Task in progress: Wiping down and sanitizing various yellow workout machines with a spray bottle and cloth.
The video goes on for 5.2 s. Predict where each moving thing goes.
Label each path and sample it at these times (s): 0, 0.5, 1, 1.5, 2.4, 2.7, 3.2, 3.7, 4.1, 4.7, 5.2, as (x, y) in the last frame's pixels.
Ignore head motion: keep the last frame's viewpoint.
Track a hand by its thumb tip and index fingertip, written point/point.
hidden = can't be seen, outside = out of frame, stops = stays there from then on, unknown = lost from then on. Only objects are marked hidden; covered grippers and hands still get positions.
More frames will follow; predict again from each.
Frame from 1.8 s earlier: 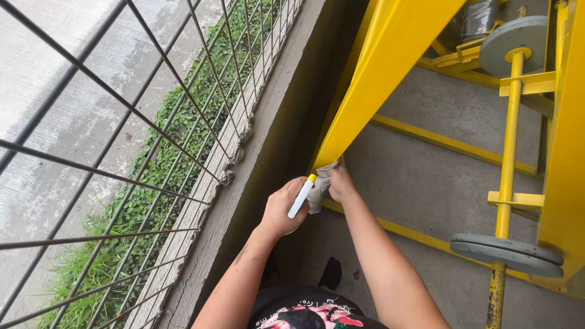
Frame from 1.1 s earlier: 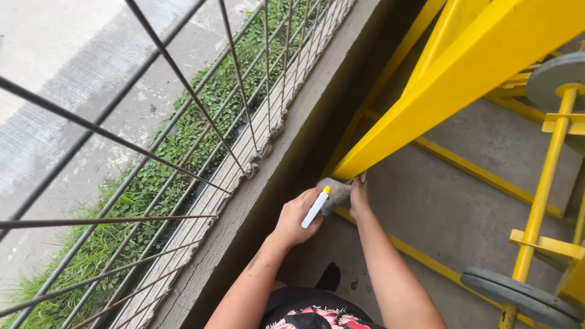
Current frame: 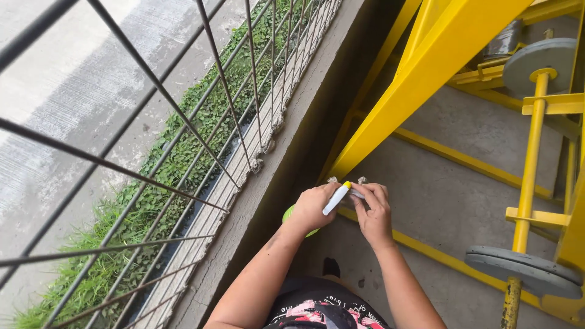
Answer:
green spray bottle with white and yellow nozzle: (324, 211) (336, 208) (363, 211) (375, 231) (360, 204) (349, 195) (339, 187) (339, 186) (343, 184) (352, 184) (372, 180)
frayed grey cleaning cloth: (355, 191) (360, 195) (383, 192) (403, 183) (358, 147) (349, 154) (343, 163) (342, 170) (343, 170) (347, 151) (363, 125)
left hand: (335, 205)/(339, 192) (346, 197)/(348, 180) (374, 208)/(375, 185) (381, 232)/(391, 201) (365, 198)/(369, 178) (353, 190)/(356, 173) (343, 184)/(344, 167) (344, 182)/(346, 166) (348, 181)/(350, 165) (358, 182)/(361, 165) (378, 177)/(385, 156)
right hand: (352, 198)/(353, 187) (380, 203)/(380, 195) (372, 198)/(352, 197) (410, 171)/(388, 163) (380, 125)/(358, 136) (366, 137)/(354, 142) (354, 148)/(347, 152) (356, 156)/(348, 157) (358, 155)/(349, 154) (362, 132)/(348, 139) (389, 98)/(356, 119)

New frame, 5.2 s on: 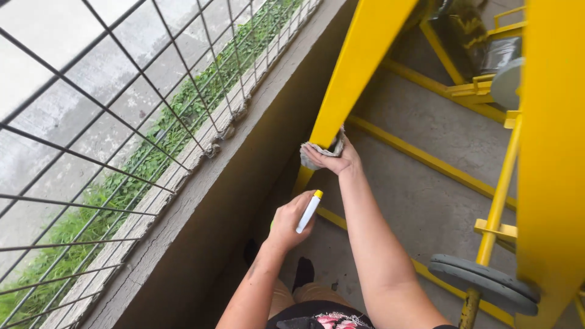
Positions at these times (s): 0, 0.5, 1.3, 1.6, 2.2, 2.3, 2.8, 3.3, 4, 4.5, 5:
green spray bottle with white and yellow nozzle: (303, 218) (365, 186) (460, 226) (491, 245) outside outside outside outside outside outside outside
frayed grey cleaning cloth: (318, 154) (419, 111) (566, 244) outside outside outside outside outside outside outside (533, 274)
left hand: (311, 215)/(317, 193) (375, 177)/(386, 156) (473, 228)/(500, 220) (499, 243)/(544, 239) outside outside outside outside outside outside outside
right hand: (343, 128)/(312, 147) (453, 105)/(427, 95) (579, 272)/(560, 236) outside outside outside outside outside outside outside (544, 292)/(551, 275)

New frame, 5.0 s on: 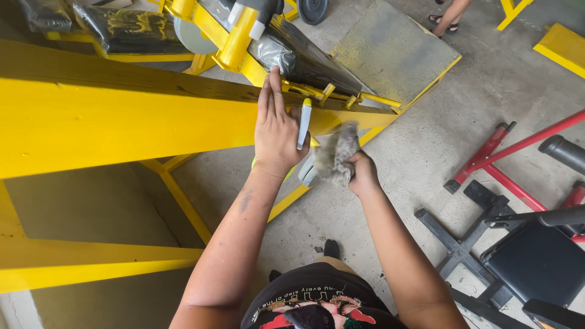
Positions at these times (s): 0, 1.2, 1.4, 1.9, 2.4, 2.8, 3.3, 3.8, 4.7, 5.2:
green spray bottle with white and yellow nozzle: (299, 135) (347, 121) (343, 123) (340, 124) (340, 126) (341, 129) (342, 127) (341, 124) (340, 129) (372, 163)
frayed grey cleaning cloth: (337, 154) (332, 91) (340, 90) (339, 89) (340, 95) (340, 96) (339, 94) (346, 108) (341, 107) (385, 167)
left hand: (306, 136)/(292, 111) (359, 115)/(351, 87) (351, 119)/(343, 94) (348, 123)/(339, 97) (346, 123)/(337, 99) (347, 123)/(337, 100) (345, 124)/(335, 101) (343, 122)/(333, 99) (346, 124)/(335, 101) (374, 158)/(372, 136)
right hand: (349, 157)/(343, 142) (341, 108)/(335, 109) (341, 105)/(340, 101) (335, 108)/(334, 93) (342, 114)/(341, 107) (344, 108)/(344, 107) (343, 106)/(345, 108) (350, 112)/(346, 117) (348, 113)/(344, 111) (396, 164)/(379, 156)

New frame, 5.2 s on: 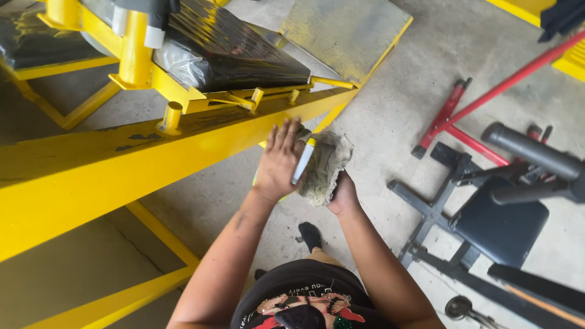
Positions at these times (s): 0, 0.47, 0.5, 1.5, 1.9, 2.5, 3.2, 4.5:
green spray bottle with white and yellow nozzle: (299, 171) (341, 205) (343, 204) (440, 91) (448, 81) (488, 55) (482, 10) outside
frayed grey cleaning cloth: (325, 166) (363, 183) (365, 183) (469, 94) (499, 73) (530, 40) outside (544, 9)
left hand: (301, 165)/(296, 141) (349, 210)/(354, 184) (352, 210)/(357, 185) (445, 98)/(460, 92) (470, 85)/(468, 89) (491, 64)/(505, 59) (514, 1)/outside (538, 2)/(562, 4)
right hand: (335, 162)/(319, 155) (376, 193)/(362, 185) (378, 194)/(364, 186) (493, 93)/(475, 83) (510, 89)/(493, 87) (540, 58)/(522, 55) outside (562, 7)/(558, 6)

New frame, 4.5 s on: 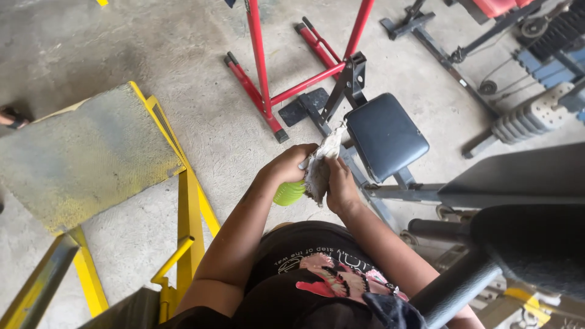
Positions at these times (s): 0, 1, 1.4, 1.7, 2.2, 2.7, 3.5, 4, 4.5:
green spray bottle with white and yellow nozzle: (292, 187) (314, 182) (336, 184) (353, 176) (384, 199) (445, 225) (494, 274) (455, 255) (448, 253)
frayed grey cleaning cloth: (321, 165) (344, 182) (366, 182) (382, 184) (401, 215) (448, 279) outside (496, 294) hidden
left hand: (313, 169)/(323, 153) (324, 185)/(336, 172) (349, 183)/(362, 174) (366, 177)/(381, 172) (384, 203)/(400, 203) (461, 238)/(478, 241) (514, 290)/(539, 292) (469, 269)/(484, 267) (461, 263)/(480, 267)
right hand: (330, 158)/(321, 153) (352, 183)/(342, 177) (374, 184)/(364, 177) (392, 184)/(383, 174) (420, 222)/(404, 207) (467, 303)/(461, 275) outside (471, 296)/(494, 287) outside

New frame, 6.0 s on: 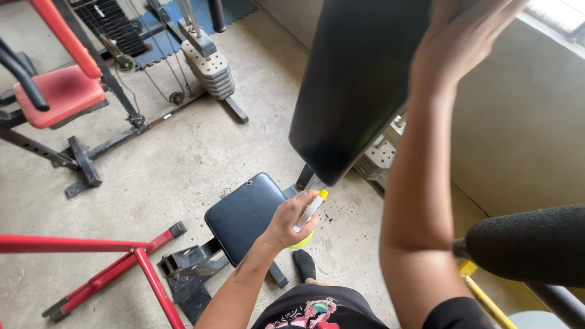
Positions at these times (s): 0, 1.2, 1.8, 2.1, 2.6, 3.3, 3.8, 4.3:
green spray bottle with white and yellow nozzle: (305, 222) (280, 235) (255, 243) (252, 251) (255, 265) (262, 258) (261, 254) (255, 262)
frayed grey cleaning cloth: hidden (444, 8) (309, 167) (286, 109) (298, 197) (304, 202) (289, 223) (254, 206)
left hand: (315, 217)/(318, 196) (289, 228)/(292, 210) (263, 235)/(264, 216) (259, 249)/(256, 228) (261, 257)/(254, 241) (267, 251)/(257, 239) (268, 250)/(257, 238) (257, 258)/(246, 247)
right hand: (454, 4)/outside outside (308, 183)/(299, 166) (284, 127)/(276, 108) (304, 209)/(299, 193) (293, 209)/(295, 198) (287, 241)/(288, 226) (243, 220)/(241, 203)

